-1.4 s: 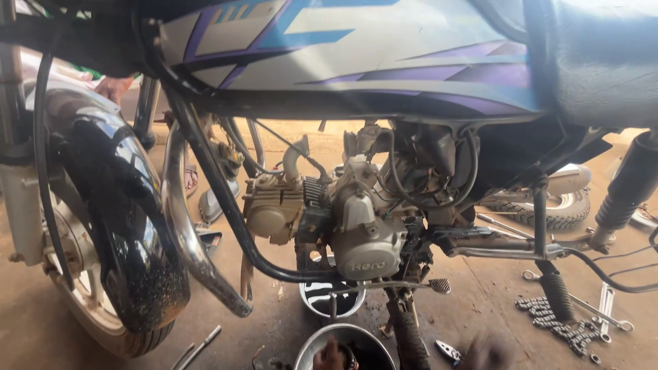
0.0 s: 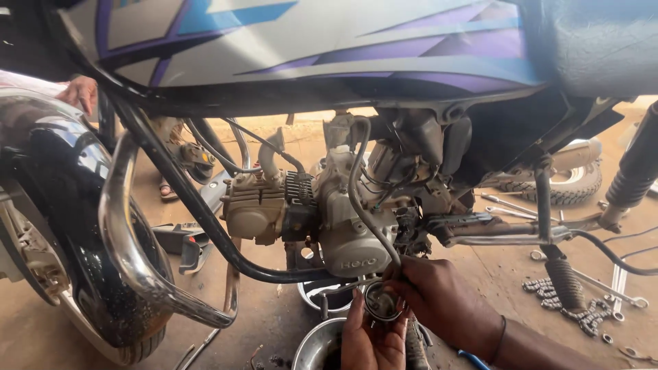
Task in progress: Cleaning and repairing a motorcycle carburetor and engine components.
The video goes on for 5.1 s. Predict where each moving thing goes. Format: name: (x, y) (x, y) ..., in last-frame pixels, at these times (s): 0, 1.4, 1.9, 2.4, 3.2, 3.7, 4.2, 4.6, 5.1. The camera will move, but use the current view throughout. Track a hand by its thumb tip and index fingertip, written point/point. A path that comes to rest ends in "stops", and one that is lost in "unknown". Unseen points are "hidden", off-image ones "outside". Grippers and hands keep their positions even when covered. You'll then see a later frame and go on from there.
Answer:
metal carburetor float bowl: (383, 301) (372, 306) (363, 306) (358, 308) (351, 297) (359, 301) (357, 332) (351, 320) (366, 309)
grey rubber fuel hose: (362, 214) (346, 221) (346, 221) (339, 214) (358, 206) (356, 202) (358, 205) stops
left hand: (352, 293)/(379, 288) (341, 300)/(362, 296) (336, 299)/(357, 301) (333, 302)/(353, 296) (325, 295)/(346, 292) (332, 299)/(352, 297) (380, 335)/(350, 311) (354, 323)/(342, 320) (340, 303)/(363, 303)
right hand: (389, 288)/(386, 278) (360, 114)/(365, 133) (357, 213)/(365, 227) (349, 292)/(355, 293) (362, 297)/(358, 296) (371, 275)/(366, 277) (355, 287)/(357, 295) (364, 285)/(368, 294) (361, 294)/(361, 293)

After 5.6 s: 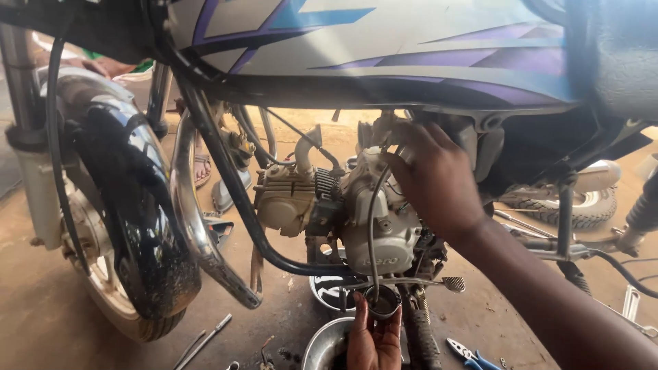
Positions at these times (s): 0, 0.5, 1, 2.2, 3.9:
metal carburetor float bowl: (381, 301) (381, 304) (380, 301) (398, 301) outside
grey rubber fuel hose: (371, 211) (371, 211) (371, 211) (420, 222) (421, 211)
left hand: (355, 298)/(372, 296) (354, 297)/(374, 296) (354, 297)/(372, 296) (367, 292)/(393, 293) (334, 357)/(319, 364)
right hand: (387, 156)/(398, 140) (390, 121)/(401, 114) (389, 138)/(371, 126) (459, 174)/(467, 162) outside/(342, 369)

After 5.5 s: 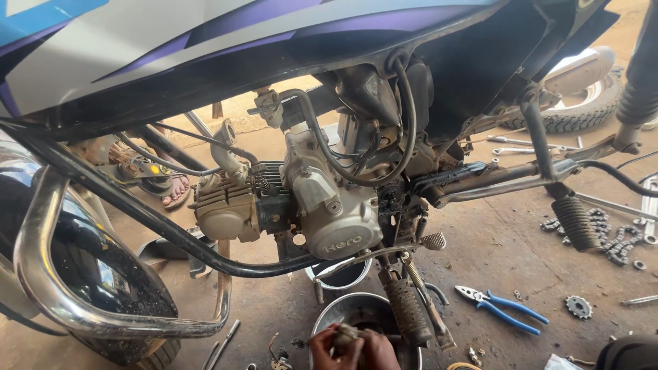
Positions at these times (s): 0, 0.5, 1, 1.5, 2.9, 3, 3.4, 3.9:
metal carburetor float bowl: (347, 339) (348, 342) (350, 345) (342, 348) outside (341, 339) (347, 353) (345, 352)

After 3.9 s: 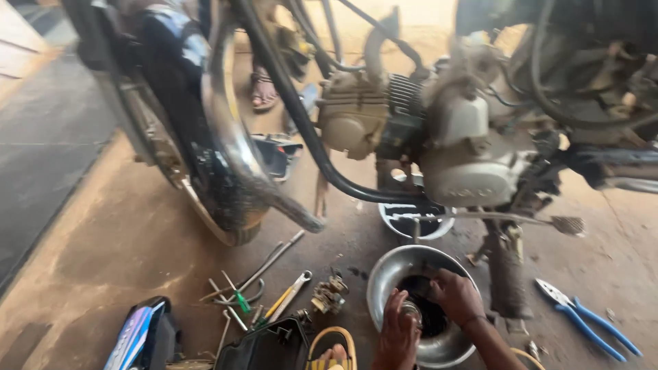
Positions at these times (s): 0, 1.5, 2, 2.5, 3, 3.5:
carburetor body: (329, 295) (329, 295) (345, 287) (322, 274) (346, 270) (337, 269)
cream plastic carburetor float: (318, 305) (318, 305) (329, 297) (322, 265) (347, 262) (338, 262)
green-handled screwdriver: (241, 300) (241, 300) (252, 292) (246, 309) hidden hidden
right hand: (433, 285)/(435, 281) (345, 300)/(320, 281) (346, 314)/(334, 284) (326, 297)/(331, 247) (355, 279)/(365, 243) (339, 292)/(358, 240)

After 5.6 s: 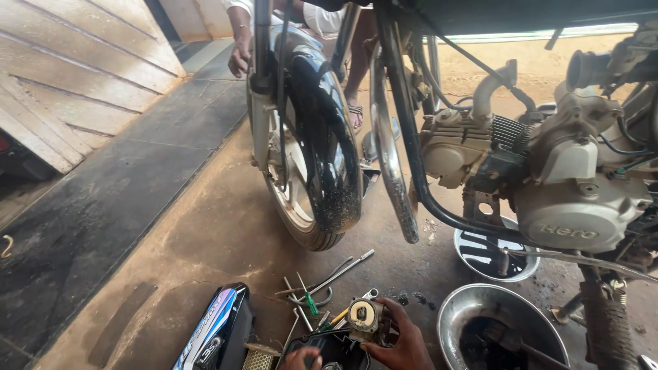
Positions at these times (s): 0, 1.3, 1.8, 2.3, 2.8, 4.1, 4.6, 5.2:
carburetor body: (367, 322) (327, 361) (328, 359) (330, 356) (304, 369) (298, 329) (453, 335) (458, 324)
cream plastic carburetor float: (362, 313) (324, 360) (326, 358) (324, 357) (328, 365) outside hidden hidden
left hand: (314, 354)/(318, 353) (306, 353)/(321, 338) (308, 349)/(319, 336) (308, 347)/(320, 336) (280, 365)/(290, 352) (271, 323)/(296, 311) (430, 313)/(452, 315) (436, 306)/(458, 305)
right hand: (363, 345)/(377, 295) outside/(321, 342) outside/(328, 340) outside/(332, 342) outside/(335, 346) (377, 330)/(380, 321) outside (469, 365)/(477, 340)

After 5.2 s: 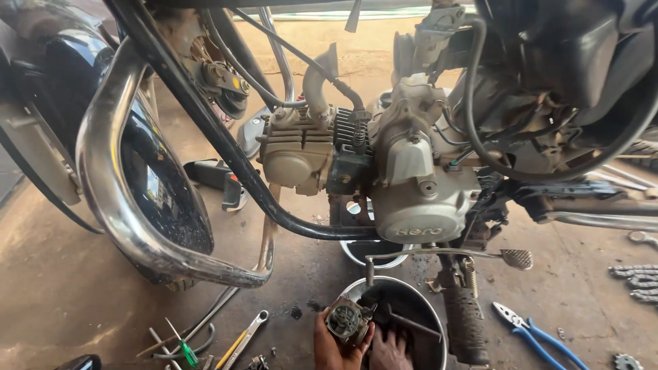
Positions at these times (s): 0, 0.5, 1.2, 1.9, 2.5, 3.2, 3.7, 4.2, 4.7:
carburetor body: (347, 321) (340, 328) (338, 327) (336, 327) (335, 329) (337, 330) stops
left hand: (325, 309)/(347, 301) (317, 317)/(338, 309) (315, 317)/(337, 309) (315, 317)/(337, 308) (314, 319)/(336, 311) (316, 320)/(339, 312) stops
right hand: (371, 345)/(376, 319) (375, 362)/(375, 359) outside/(364, 363) (376, 366)/(366, 356) outside/(372, 364) (381, 354)/(380, 346) (372, 358)/(368, 344) (379, 339)/(372, 347) (384, 331)/(381, 346)

